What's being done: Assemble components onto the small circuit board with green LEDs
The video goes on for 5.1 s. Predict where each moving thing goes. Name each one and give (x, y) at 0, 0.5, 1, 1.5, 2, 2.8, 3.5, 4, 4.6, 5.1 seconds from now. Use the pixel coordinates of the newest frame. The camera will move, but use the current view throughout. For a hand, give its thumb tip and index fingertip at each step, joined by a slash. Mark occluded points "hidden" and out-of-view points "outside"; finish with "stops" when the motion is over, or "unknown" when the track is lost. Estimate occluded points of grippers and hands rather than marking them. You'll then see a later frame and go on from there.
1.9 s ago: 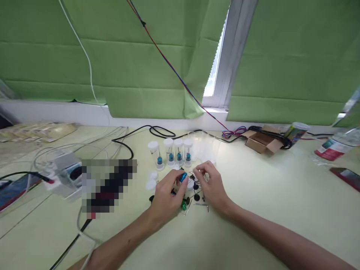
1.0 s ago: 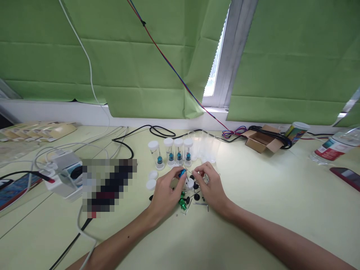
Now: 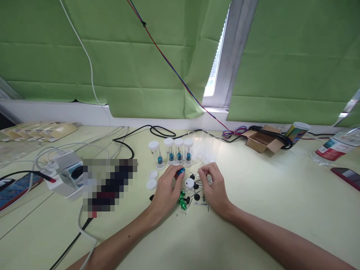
thin metal pin: (189, 167) (189, 167) (190, 167) (190, 168) (190, 168) (192, 170) (191, 170) (187, 165) (182, 162) (183, 163)
right hand: (202, 170)/(200, 176) (200, 172)/(199, 177) (200, 172)/(198, 178) (200, 173)/(196, 179) (199, 173)/(196, 179) (199, 174)/(196, 180) (199, 174)/(195, 178) (202, 172)/(199, 169) (195, 178)/(190, 178) (198, 174)/(195, 171)

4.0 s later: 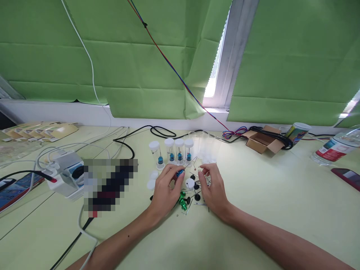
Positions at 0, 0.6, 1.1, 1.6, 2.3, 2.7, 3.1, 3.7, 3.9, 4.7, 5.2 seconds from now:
blue metal cylindrical part: (181, 173) (182, 170) (183, 174) (182, 173) (181, 173) (182, 174) (182, 174) (182, 175) (181, 175) (185, 178) (192, 180)
thin metal pin: (188, 165) (182, 162) (183, 164) (181, 162) (180, 162) (181, 163) (182, 163) (182, 164) (181, 164) (186, 167) (195, 167)
left hand: (184, 174)/(187, 169) (183, 169)/(183, 167) (184, 170)/(184, 170) (183, 169)/(182, 169) (181, 168)/(181, 169) (183, 170)/(182, 170) (183, 170)/(183, 171) (183, 169)/(183, 171) (183, 168)/(183, 171) (188, 172)/(188, 174) (195, 179)/(194, 178)
right hand: (202, 172)/(199, 169) (195, 178)/(191, 178) (198, 174)/(195, 172) (186, 197)/(181, 193) (184, 203)/(183, 204) (177, 218)/(181, 215) (177, 214)/(181, 214) (177, 215)/(180, 215) (178, 208)/(180, 213) (201, 174)/(200, 180) (201, 175)/(200, 183)

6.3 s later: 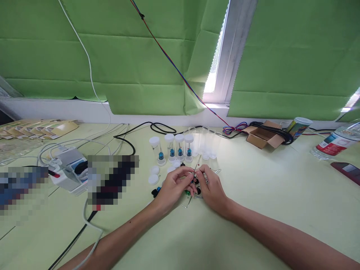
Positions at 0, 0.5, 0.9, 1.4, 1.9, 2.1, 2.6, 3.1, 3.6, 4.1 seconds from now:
right hand: (199, 171)/(198, 179) (199, 171)/(198, 179) (198, 171)/(198, 180) (198, 171)/(199, 181) (197, 171)/(200, 182) (198, 171)/(200, 182) (198, 171)/(200, 182) (198, 170)/(199, 181) (202, 166)/(202, 176) (199, 167)/(196, 168)

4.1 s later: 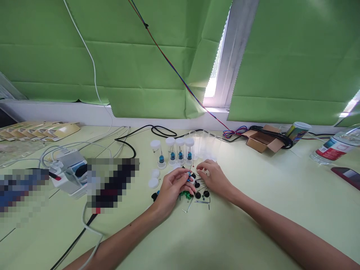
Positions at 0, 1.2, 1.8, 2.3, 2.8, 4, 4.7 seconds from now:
small silver hex key: hidden hidden (202, 165) (200, 160) (200, 164) (194, 175) (194, 176)
right hand: (199, 171)/(196, 171) (202, 172)/(201, 176) (203, 170)/(201, 175) (205, 164)/(202, 167) (204, 166)/(203, 171) (200, 180)/(194, 180) (201, 177)/(195, 177)

